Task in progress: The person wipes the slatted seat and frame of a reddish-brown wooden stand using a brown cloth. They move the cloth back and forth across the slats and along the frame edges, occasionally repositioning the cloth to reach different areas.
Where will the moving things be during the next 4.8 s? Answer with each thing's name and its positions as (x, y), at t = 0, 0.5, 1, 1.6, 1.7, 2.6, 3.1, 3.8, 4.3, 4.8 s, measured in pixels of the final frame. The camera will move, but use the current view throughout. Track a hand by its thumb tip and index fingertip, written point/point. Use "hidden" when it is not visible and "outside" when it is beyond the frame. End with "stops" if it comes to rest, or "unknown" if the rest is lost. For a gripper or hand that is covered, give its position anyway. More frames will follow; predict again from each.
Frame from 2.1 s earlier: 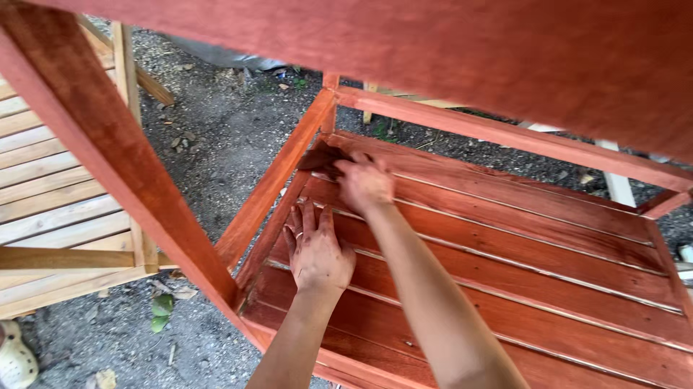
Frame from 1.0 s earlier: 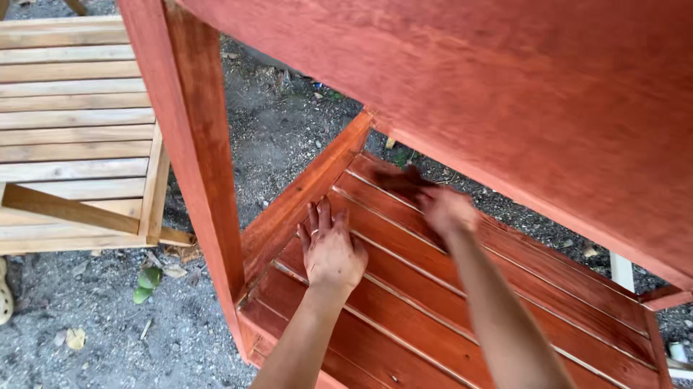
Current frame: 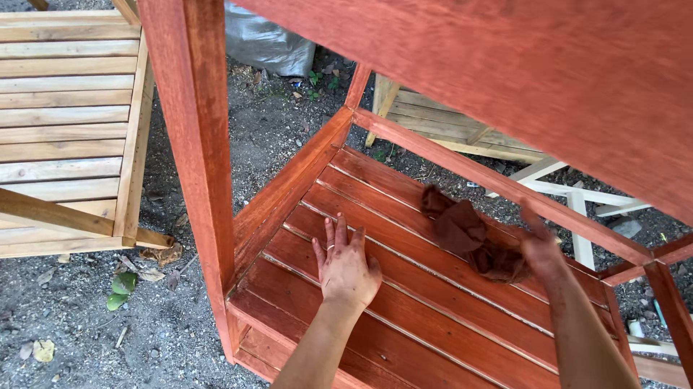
brown cloth: (468, 233) (369, 172) (472, 217) (422, 207) (364, 183) (614, 318) (371, 203) (452, 278) (349, 221) outside
left hand: (370, 261)/(358, 226) (329, 239)/(316, 206) (395, 231)/(385, 198) (353, 211)/(340, 185) (339, 205)/(327, 181) (391, 262)/(383, 236) (309, 271)/(295, 233) (311, 278)/(294, 232) (304, 268)/(286, 227) (303, 274)/(290, 236)
right hand: (507, 223)/(517, 193) (335, 177)/(349, 151) (466, 217)/(480, 212) (398, 200)/(406, 184) (336, 187)/(340, 166) (591, 304)/(604, 298) (339, 193)/(357, 184) (414, 277)/(431, 255) (332, 246)/(343, 218) outside

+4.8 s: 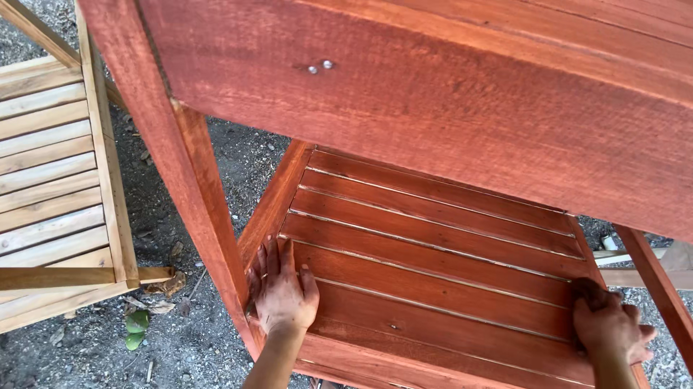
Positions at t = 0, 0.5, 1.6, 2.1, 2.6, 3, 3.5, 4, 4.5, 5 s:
brown cloth: (590, 300) (324, 243) (556, 315) (304, 258) (444, 294) (581, 319) (578, 325) (578, 297) (465, 294) (521, 307)
left hand: (303, 269)/(283, 238) (294, 265)/(284, 235) (378, 285)/(367, 254) (221, 327)/(235, 310) (282, 304)/(293, 284) (431, 350)/(431, 312) (479, 340)/(462, 293) (451, 327)/(438, 287) (441, 333)/(424, 279) (445, 332)/(428, 281)
right hand: (579, 300)/(609, 294) (296, 242)/(292, 225) (531, 316)/(550, 290) (259, 273)/(264, 239) (443, 329)/(446, 291) (559, 317)/(582, 298) (560, 329)/(580, 311) (564, 297)/(588, 280) (459, 315)/(455, 273) (489, 312)/(502, 285)

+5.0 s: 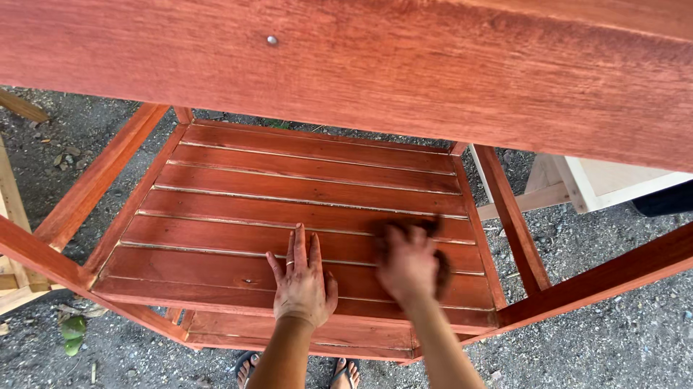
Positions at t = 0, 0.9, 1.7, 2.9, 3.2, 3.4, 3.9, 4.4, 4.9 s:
brown cloth: (409, 246) (383, 250) (432, 269) (429, 268) (430, 270) (430, 269) (358, 266) (358, 256) (464, 272)
left hand: (328, 279)/(309, 233) (325, 277)/(303, 229) (325, 275)/(309, 230) (326, 274)/(322, 233) (327, 275)/(324, 234) (328, 276)/(324, 234) (325, 283)/(320, 233) (323, 288)/(327, 242) (324, 280)/(326, 239)
right hand: (379, 255)/(393, 228) (363, 269)/(363, 240) (467, 248)/(465, 236) (465, 250)/(479, 248) (465, 251)/(481, 249) (462, 252)/(468, 246) (377, 246)/(378, 242) (335, 276)/(350, 238) (456, 257)/(486, 236)

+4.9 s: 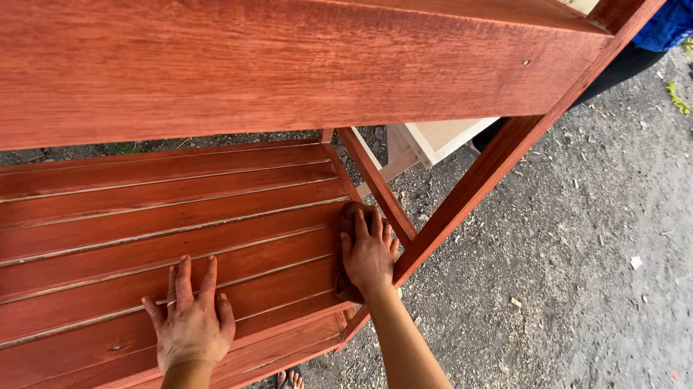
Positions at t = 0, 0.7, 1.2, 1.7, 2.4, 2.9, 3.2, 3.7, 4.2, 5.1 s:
brown cloth: (353, 240) (199, 262) outside (263, 249) (284, 241) (50, 252) (307, 207) (262, 216) (110, 218) (91, 199)
left hand: (221, 297)/(212, 254) (64, 321)/(41, 284) outside (79, 330)/(57, 289) (87, 324)/(52, 276) (52, 334)/outside (63, 329)/(20, 285) (68, 329)/(26, 272) (66, 321)/(33, 272) (69, 316)/(34, 276)
right hand: (343, 229)/(362, 203) (161, 291)/(180, 249) outside (242, 275)/(245, 247) (268, 269)/(266, 234) (59, 286)/(30, 264) (292, 194)/(302, 179) (236, 199)/(249, 177) (97, 212)/(106, 203) (9, 236)/(5, 218)

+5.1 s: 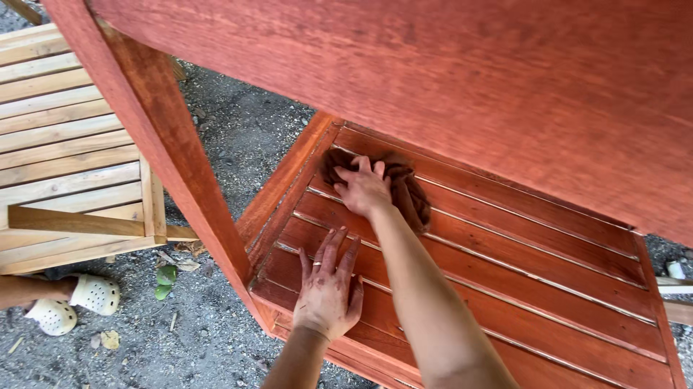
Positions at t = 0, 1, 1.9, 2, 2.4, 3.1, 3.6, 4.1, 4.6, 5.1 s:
brown cloth: (390, 186) (409, 205) (419, 201) (483, 222) (678, 337) (387, 302) outside (415, 356) (414, 336) (406, 341)
left hand: (357, 283)/(352, 237) (359, 281)/(356, 243) (351, 276)/(344, 220) (350, 276)/(344, 220) (351, 277)/(349, 228) (344, 280)/(340, 236) outside/(352, 365) (347, 380)/(360, 354) (352, 329)/(357, 305) (349, 324)/(355, 300)
right hand: (335, 188)/(336, 172) (390, 218)/(403, 198) (407, 215)/(416, 196) (463, 232)/(477, 209) (647, 323)/(678, 317) (368, 286)/(373, 263) outside (381, 370)/(408, 340) (393, 333)/(411, 315) (398, 316)/(413, 297)

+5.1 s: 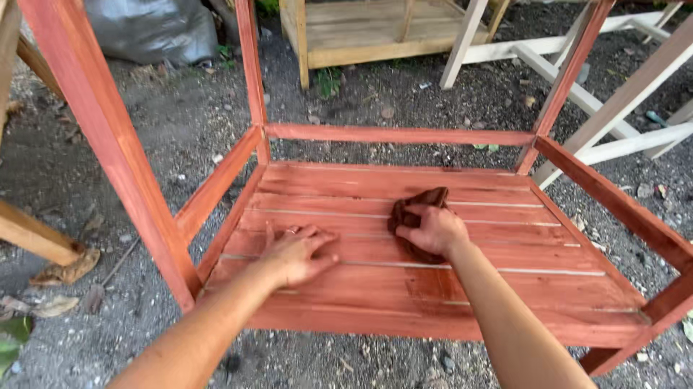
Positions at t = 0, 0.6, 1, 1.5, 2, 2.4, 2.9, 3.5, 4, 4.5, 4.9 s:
brown cloth: (417, 219) (367, 221) (367, 221) (367, 221) (367, 221) (367, 221) (369, 195) (353, 201) (377, 268) (368, 268) (370, 269)
left hand: (332, 261)/(330, 237) (420, 156)/(364, 97) (411, 175)/(369, 111) (416, 37)/outside (360, 95)/(344, 14) (362, 223)/(353, 178) (343, 258)/(326, 247) (347, 255)/(329, 217) (366, 273)/(354, 236) (349, 256)/(337, 230) (358, 231)/(342, 204)
right hand: (395, 233)/(405, 209) (497, 186)/(512, 132) (606, 117)/(649, 59) (464, 149)/(468, 82) (399, 196)/(402, 129) (392, 207)/(393, 144) (351, 206)/(378, 171) (363, 193)/(371, 184) (395, 272)/(398, 226) (386, 268)/(396, 222) (382, 235)/(388, 212)

